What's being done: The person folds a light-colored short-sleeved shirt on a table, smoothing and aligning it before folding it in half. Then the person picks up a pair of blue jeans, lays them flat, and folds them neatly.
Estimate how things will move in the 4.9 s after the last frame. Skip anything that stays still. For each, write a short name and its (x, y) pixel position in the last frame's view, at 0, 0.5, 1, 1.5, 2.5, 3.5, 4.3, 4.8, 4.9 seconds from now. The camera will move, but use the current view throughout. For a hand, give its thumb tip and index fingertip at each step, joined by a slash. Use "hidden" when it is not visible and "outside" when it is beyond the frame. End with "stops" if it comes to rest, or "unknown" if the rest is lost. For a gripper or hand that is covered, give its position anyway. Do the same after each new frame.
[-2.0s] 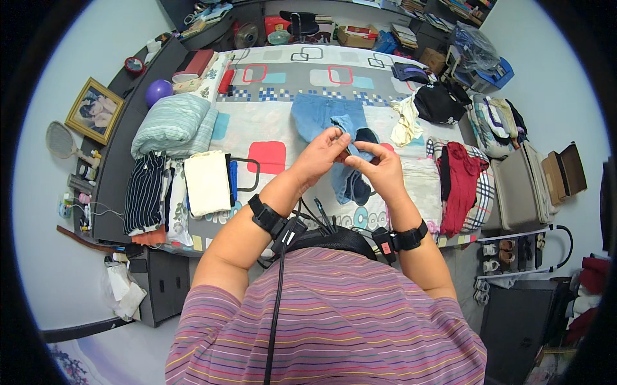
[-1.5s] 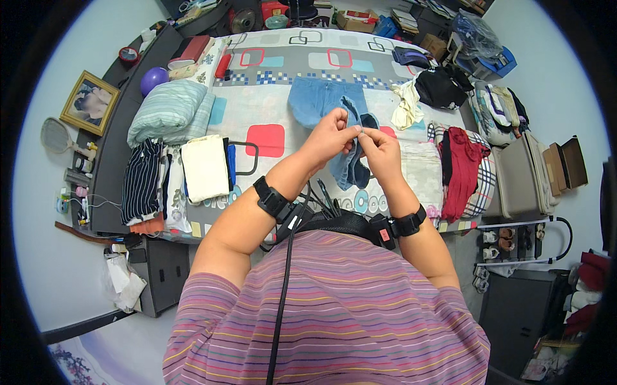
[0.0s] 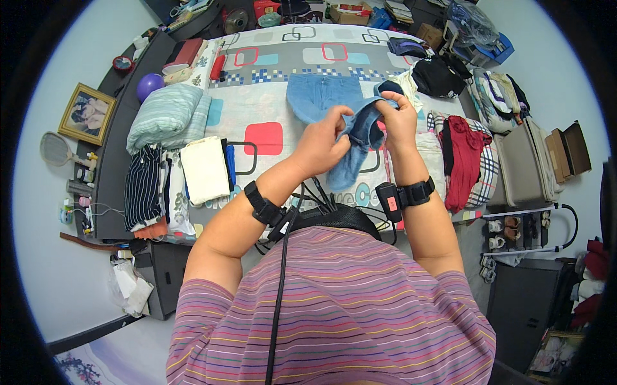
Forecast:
blue jeans: (343, 120) (339, 118) (337, 120) (337, 119) (337, 111) (337, 135) (345, 150) (343, 100) (348, 51)
left hand: (344, 137)/(346, 116) (308, 93)/(303, 78) (329, 119)/(324, 119) (343, 129)/(340, 126) (308, 92)/(303, 88) (344, 80)/(349, 59) (365, 122)/(355, 82) (341, 45)/(368, 18) outside
right hand: (376, 102)/(380, 97) (372, 124)/(377, 127) (363, 117)/(356, 132) (357, 117)/(350, 136) (377, 98)/(371, 111) (371, 97)/(366, 94) (356, 107)/(365, 108) (378, 78)/(388, 68) (399, 23)/(419, 8)

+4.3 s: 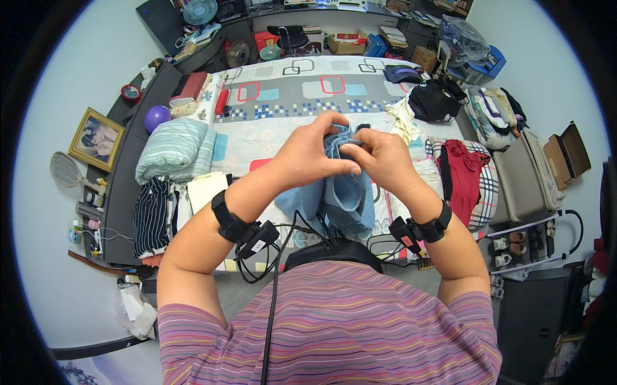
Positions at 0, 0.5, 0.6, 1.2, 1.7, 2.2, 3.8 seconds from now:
blue jeans: (335, 191) (328, 146) (327, 103) (316, 74) (311, 125) (337, 152) (321, 100)
left hand: (353, 164)/(343, 125) (324, 93)/(346, 65) (319, 27)/outside outside (292, 74)/(334, 42) (306, 114)/(373, 88) (287, 100)/(269, 63)
right hand: (344, 149)/(354, 148) (361, 122)/(371, 110) (373, 68)/(391, 49) (396, 16)/(424, 8) (370, 121)/(390, 98) (390, 140)/(365, 65) (391, 0)/outside

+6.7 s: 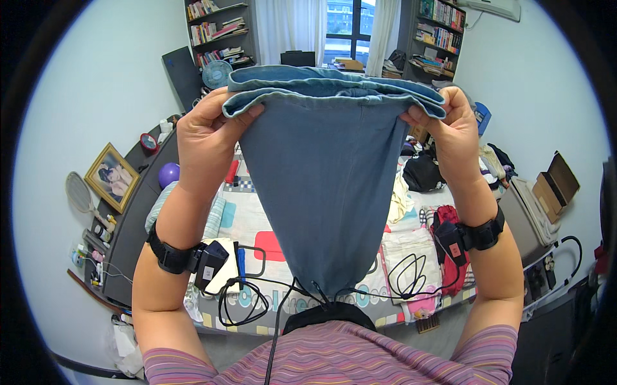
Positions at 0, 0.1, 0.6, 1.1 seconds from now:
left hand: (256, 108)/(257, 90) (256, 110)/(257, 91) (260, 105)/(265, 96) (262, 106)/(269, 102)
right hand: (419, 105)/(432, 102) (420, 104)/(430, 102) (422, 102)/(428, 90) (414, 101)/(408, 94)

